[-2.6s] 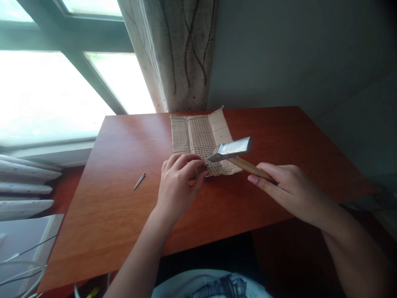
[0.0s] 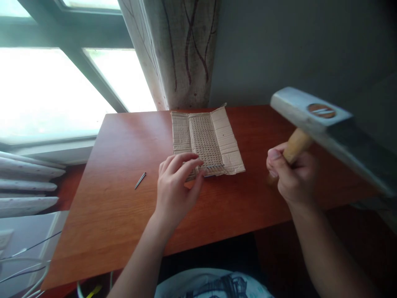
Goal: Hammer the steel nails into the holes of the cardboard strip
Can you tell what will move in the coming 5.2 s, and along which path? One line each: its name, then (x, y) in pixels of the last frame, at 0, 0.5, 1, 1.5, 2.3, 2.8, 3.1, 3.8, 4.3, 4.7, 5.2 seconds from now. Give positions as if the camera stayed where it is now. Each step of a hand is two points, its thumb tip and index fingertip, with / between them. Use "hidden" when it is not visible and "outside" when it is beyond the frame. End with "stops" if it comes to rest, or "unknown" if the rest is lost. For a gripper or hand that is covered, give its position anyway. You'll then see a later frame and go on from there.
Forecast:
hammer with wooden handle: (297, 145) (315, 137) (313, 139) (303, 139) (307, 141) (306, 142) (307, 141) (271, 142) (250, 161) (249, 163) (245, 168)
steel nail: (141, 181) (141, 181) (148, 176) (151, 175) (201, 164) (204, 164) (204, 164) (206, 167) stops
left hand: (201, 170)/(204, 165) (143, 180)/(140, 176) (147, 177)/(144, 183) (150, 177)/(147, 180) (200, 167)/(200, 165) (201, 168)/(203, 165) (201, 167)/(203, 165) (204, 167)/(205, 166) stops
right hand: (268, 152)/(272, 162) (278, 137)/(273, 155) (277, 141)/(270, 158) (268, 140)/(268, 158) (269, 142)/(268, 161) (268, 143)/(268, 161) (268, 143)/(268, 161) (255, 152)/(260, 162) (252, 176)/(263, 186) (251, 177)/(267, 189) (250, 181)/(262, 189)

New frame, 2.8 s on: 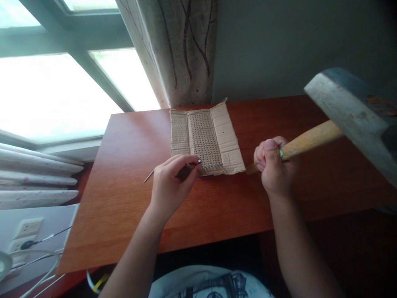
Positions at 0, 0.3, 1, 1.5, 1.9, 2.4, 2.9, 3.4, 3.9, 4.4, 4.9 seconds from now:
hammer with wooden handle: (311, 139) (313, 139) (271, 139) (246, 161) (245, 163) (241, 168) (245, 168) (248, 169) (238, 173) stops
right hand: (267, 141)/(268, 160) (267, 141)/(269, 160) (253, 150)/(260, 161) (246, 177)/(260, 188) (246, 178)/(264, 191) (245, 182)/(260, 191) (247, 182)/(261, 192) (247, 182)/(259, 192) (238, 183)/(246, 191) stops

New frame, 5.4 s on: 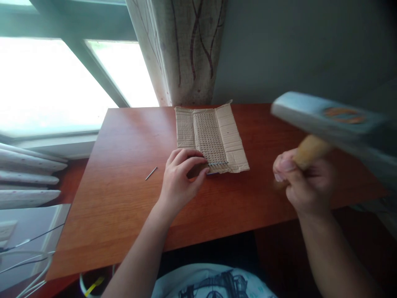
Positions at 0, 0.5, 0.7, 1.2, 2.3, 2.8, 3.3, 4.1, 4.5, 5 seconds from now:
hammer with wooden handle: (310, 151) (346, 151) (341, 145) (322, 143) (322, 142) (320, 141) (325, 146) (319, 149) (313, 146) (298, 148)
steel nail: (151, 173) (151, 173) (151, 173) (151, 173) (151, 173) (155, 172) (155, 172) (158, 168) stops
left hand: (206, 167)/(209, 163) (206, 167)/(209, 164) (206, 167)/(208, 163) (205, 167)/(208, 163) (154, 166)/(149, 164) (154, 173)/(153, 173) (154, 172)/(154, 173) (156, 169)/(157, 168) stops
right hand: (278, 160)/(282, 172) (289, 139)/(287, 163) (287, 138)/(285, 161) (279, 146)/(277, 163) (277, 143)/(276, 163) (273, 143)/(274, 162) (274, 146)/(275, 165) (273, 148)/(272, 166) (271, 147)/(271, 166) (263, 150)/(264, 168)

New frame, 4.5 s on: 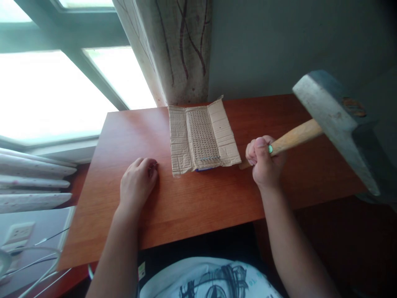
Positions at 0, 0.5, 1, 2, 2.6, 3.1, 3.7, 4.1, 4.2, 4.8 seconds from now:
hammer with wooden handle: (298, 135) (284, 138) (299, 137) (300, 134) (298, 136) (307, 139) stops
steel nail: (156, 166) (156, 165) (155, 164) (159, 161) (145, 158) (185, 154) (192, 156) stops
left hand: (154, 167)/(156, 166) (154, 167)/(156, 166) (155, 167)/(155, 166) (158, 165)/(160, 164) (150, 162)/(148, 159) (189, 160)/(186, 157) (193, 159)/(193, 159) stops
right hand: (258, 139)/(261, 158) (250, 142)/(254, 160) (257, 140)/(261, 158) (256, 138)/(261, 157) (254, 141)/(260, 158) (260, 141)/(264, 159) stops

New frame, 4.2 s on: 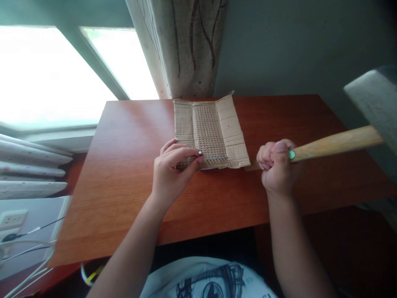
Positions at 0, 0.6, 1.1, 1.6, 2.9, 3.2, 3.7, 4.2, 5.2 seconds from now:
hammer with wooden handle: (336, 143) (337, 143) (337, 143) (327, 138) (251, 159) (247, 162) (245, 164) (243, 165) (248, 167)
left hand: (200, 159)/(200, 157) (201, 159)/(200, 158) (201, 159)/(202, 160) (204, 160)/(204, 159) (203, 160)/(203, 160) (203, 160)/(203, 160) (203, 160)/(203, 161) (202, 161)/(202, 160) (202, 162)/(200, 144)
right hand: (277, 142)/(278, 163) (277, 142)/(278, 163) (277, 142)/(278, 163) (272, 139)/(274, 161) (252, 175)/(266, 186) (250, 176)/(263, 187) (249, 178)/(258, 187) (248, 177)/(255, 185) (248, 179)/(253, 185)

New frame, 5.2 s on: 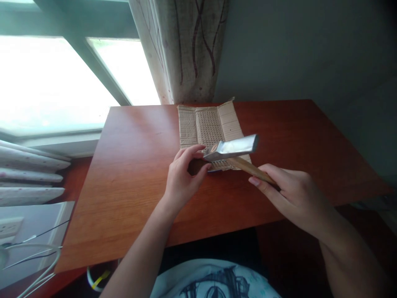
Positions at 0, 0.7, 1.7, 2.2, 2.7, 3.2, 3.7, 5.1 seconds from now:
hammer with wooden handle: (250, 169) (248, 167) (246, 168) (242, 172) (269, 149) (263, 154) (252, 155) (250, 158)
left hand: (206, 165)/(204, 148) (206, 165)/(207, 156) (208, 168)/(206, 150) (207, 168)/(206, 150) (208, 167)/(208, 152) (195, 158)/(193, 146) (185, 153)/(183, 143) (185, 153)/(179, 141)
right hand: (251, 180)/(255, 186) (250, 179)/(253, 185) (248, 178)/(250, 183) (244, 180)/(244, 184) (265, 168)/(265, 169) (257, 160)/(258, 151) (244, 157)/(246, 148) (242, 151)/(240, 141)

